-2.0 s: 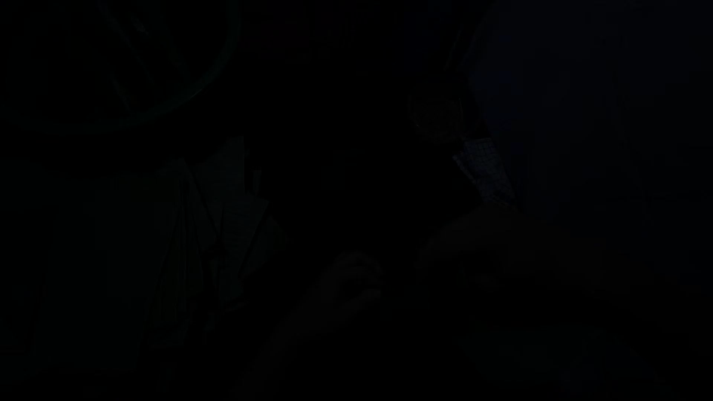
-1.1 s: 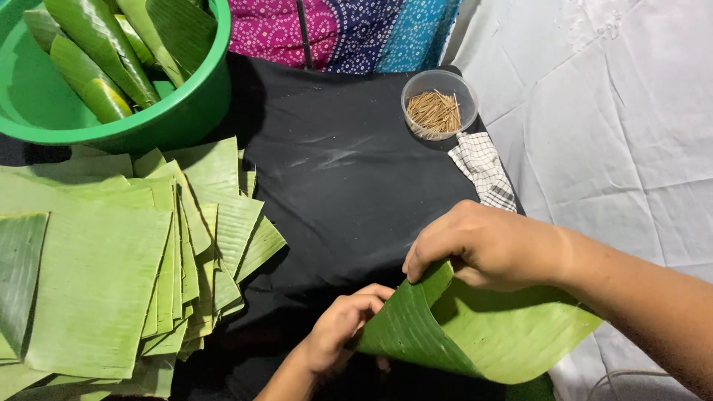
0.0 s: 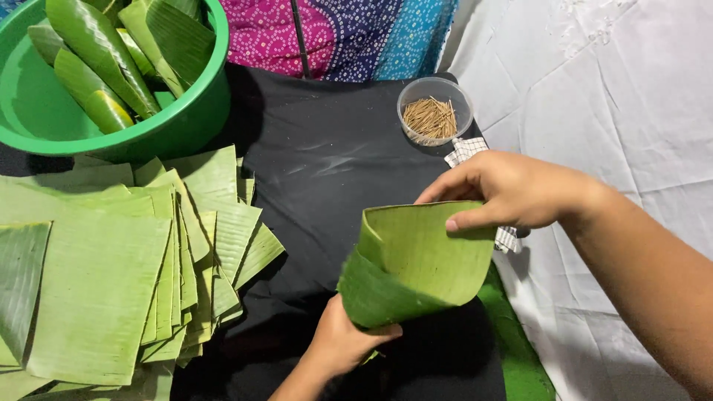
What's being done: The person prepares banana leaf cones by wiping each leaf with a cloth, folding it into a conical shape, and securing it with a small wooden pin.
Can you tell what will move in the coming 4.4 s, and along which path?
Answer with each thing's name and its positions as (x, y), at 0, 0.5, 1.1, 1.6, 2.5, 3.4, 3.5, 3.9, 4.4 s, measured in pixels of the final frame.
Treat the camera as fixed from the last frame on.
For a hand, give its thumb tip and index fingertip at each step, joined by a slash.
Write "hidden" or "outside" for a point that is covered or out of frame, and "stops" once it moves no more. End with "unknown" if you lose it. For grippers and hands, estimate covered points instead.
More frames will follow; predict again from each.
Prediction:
banana leaf cone: (412, 265) (416, 280) (439, 305) (437, 305) (398, 245) (372, 214) (372, 213) (370, 209) (367, 200)
left hand: (397, 335)/(383, 298) (381, 332)/(383, 314) (368, 298)/(336, 251) (371, 305)/(397, 332) (356, 281)/(382, 272) (390, 265)/(381, 235) (392, 265)/(384, 238) (384, 263)/(381, 237) (392, 276)/(386, 242)
right hand: (451, 232)/(421, 214) (430, 239)/(387, 205) (421, 264)/(392, 266) (410, 274)/(389, 269) (406, 279)/(402, 257) (389, 258)/(385, 244) (389, 260)/(385, 243) (389, 280)/(396, 225) (390, 266)/(388, 247)

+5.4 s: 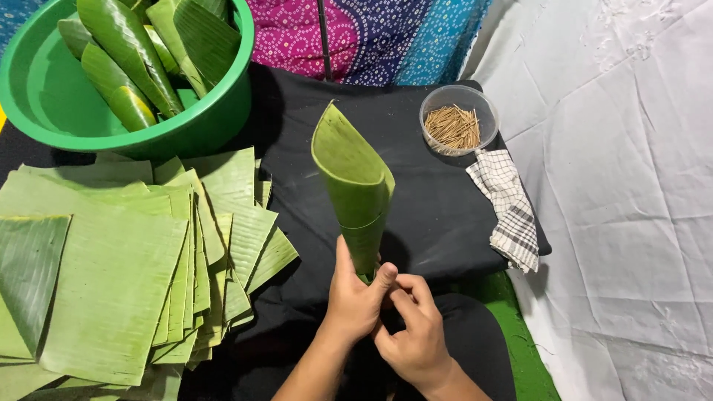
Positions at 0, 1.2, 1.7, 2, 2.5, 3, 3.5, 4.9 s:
banana leaf cone: (356, 195) (365, 193) (345, 185) (341, 184) (336, 179) (337, 172) (336, 178) (404, 188)
left hand: (396, 266)/(374, 238) (377, 256)/(371, 229) (368, 249)/(356, 215) (364, 241)/(356, 216) (362, 231)/(357, 209) (360, 224)/(358, 205) (359, 229)/(356, 208) (427, 245)/(428, 230)
right hand: (372, 315)/(377, 288) (381, 293)/(389, 256) (430, 219)/(430, 201) (469, 133)/(464, 129) (467, 139)/(462, 138) (467, 130)/(464, 131) (459, 130)/(461, 126) (457, 290)/(449, 280)

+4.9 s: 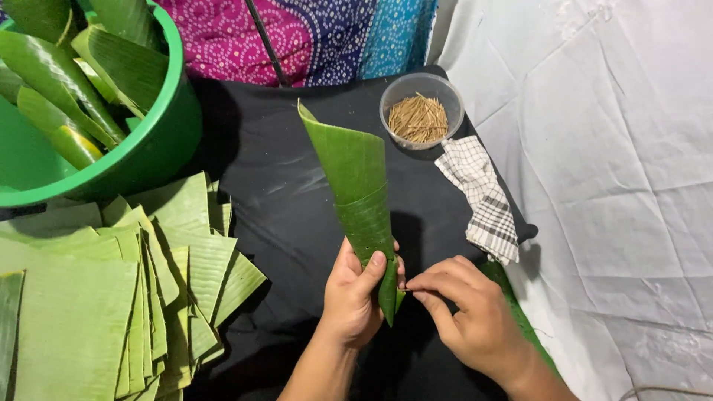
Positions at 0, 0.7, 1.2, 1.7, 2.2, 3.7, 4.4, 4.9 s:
banana leaf cone: (358, 198) (359, 209) (361, 209) (369, 212) (371, 214) (368, 224) (363, 231) (372, 256)
small wooden pin: (405, 290) (392, 312) (391, 312) (401, 310) hidden hidden hidden hidden
left hand: (385, 255)/(388, 238) (386, 272)/(385, 249) (387, 275)/(378, 243) (389, 281)/(379, 251) (388, 282)/(383, 253) (387, 291)/(379, 259) (382, 297)/(375, 262) (376, 329)/(368, 292)
right hand: (421, 298)/(411, 290) (403, 323)/(398, 314) (400, 321)/(398, 311) (415, 322)/(405, 310) (409, 320)/(405, 312) (408, 334)/(403, 324) (402, 329)/(401, 303) (377, 274)/(376, 252)

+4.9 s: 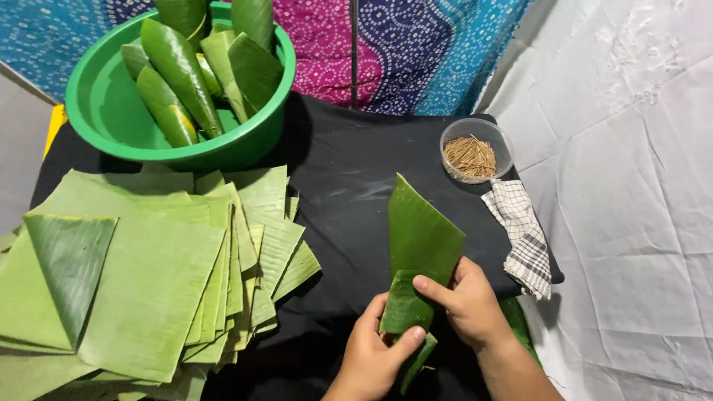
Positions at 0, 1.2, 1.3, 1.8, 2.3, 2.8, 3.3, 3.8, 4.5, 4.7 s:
banana leaf cone: (419, 267) (233, 88) (191, 33) (204, 31) (218, 47) (216, 50) (197, 62) stops
rectangular banana leaf sheet: (134, 284) (134, 284) (134, 284) (134, 284) (134, 284) (134, 284) (134, 284) (134, 284) (166, 255) (168, 262)
left hand: (416, 334)/(409, 300) (243, 150)/(246, 131) (218, 101)/(211, 98) (237, 90)/(215, 83) (240, 97)/(224, 98) (233, 99)/(217, 95) (128, 127)/(131, 121) (137, 340)/(129, 331) (151, 295)/(111, 262) (117, 289)/(94, 266)
right hand: (421, 285)/(420, 265) (243, 108)/(234, 77) (188, 56)/(193, 26) (219, 68)/(225, 5) (230, 66)/(236, 21) (233, 74)/(237, 16) (210, 68)/(190, 4) (241, 231)/(246, 209) (239, 231)/(240, 218) (246, 239)/(247, 233)

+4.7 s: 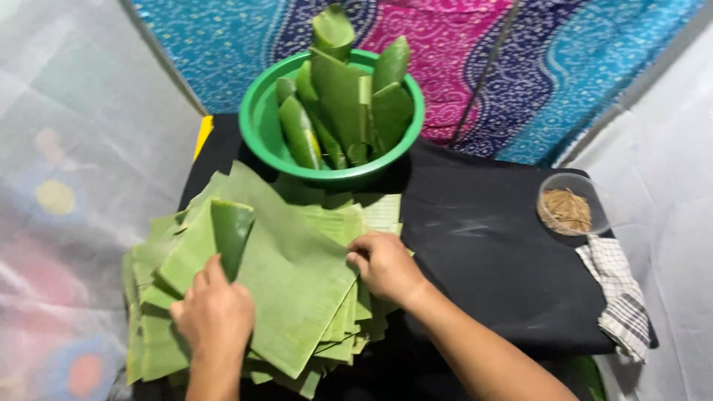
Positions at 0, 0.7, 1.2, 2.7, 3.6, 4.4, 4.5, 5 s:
rectangular banana leaf sheet: (284, 267) (373, 296) (485, 307) (497, 306) (491, 301) (476, 307) (477, 308) (493, 306)
white checkered cloth: (616, 295) (616, 295) (616, 295) (460, 274) (429, 271) (570, 291) (572, 289) (432, 266)
left hand: (233, 284)/(216, 259) (303, 302)/(266, 281) (422, 331)/(417, 324) (423, 325)/(419, 297) (423, 326)/(417, 298) stops
right hand: (353, 258)/(353, 253) (490, 263)/(485, 264) (562, 268)/(564, 255) (454, 294)/(450, 264) (433, 299)/(420, 267) (575, 306)/(564, 276) (581, 306)/(572, 278) (432, 291)/(422, 265)

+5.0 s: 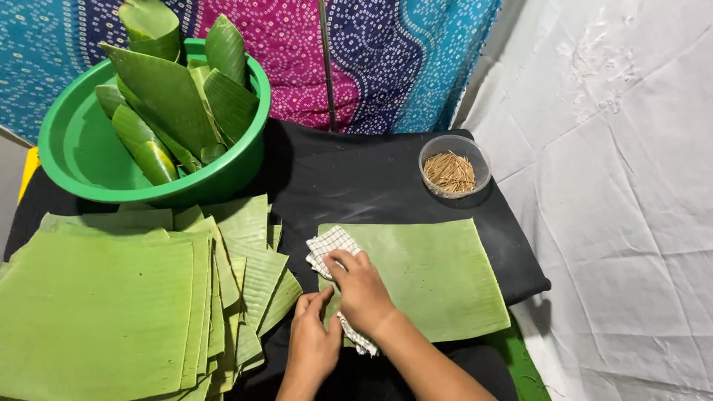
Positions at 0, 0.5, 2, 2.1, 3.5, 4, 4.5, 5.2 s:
rectangular banana leaf sheet: (414, 281) (398, 284) (407, 285) (408, 288) (398, 291) (413, 284) (400, 293) (411, 288)
white checkered cloth: (335, 258) (465, 245) (535, 248) (538, 242) (462, 247) (356, 253) (475, 240) (345, 262)
left hand: (333, 321)/(332, 293) (336, 316)/(331, 292) (324, 250)/(327, 254) (329, 261)/(323, 254) (331, 286)/(329, 263) stops
right hand: (339, 285)/(327, 259) (478, 268)/(456, 236) (549, 241)/(556, 226) (550, 236)/(552, 213) (474, 250)/(456, 229) (361, 286)/(351, 256) (476, 255)/(469, 235) (342, 289)/(332, 269)

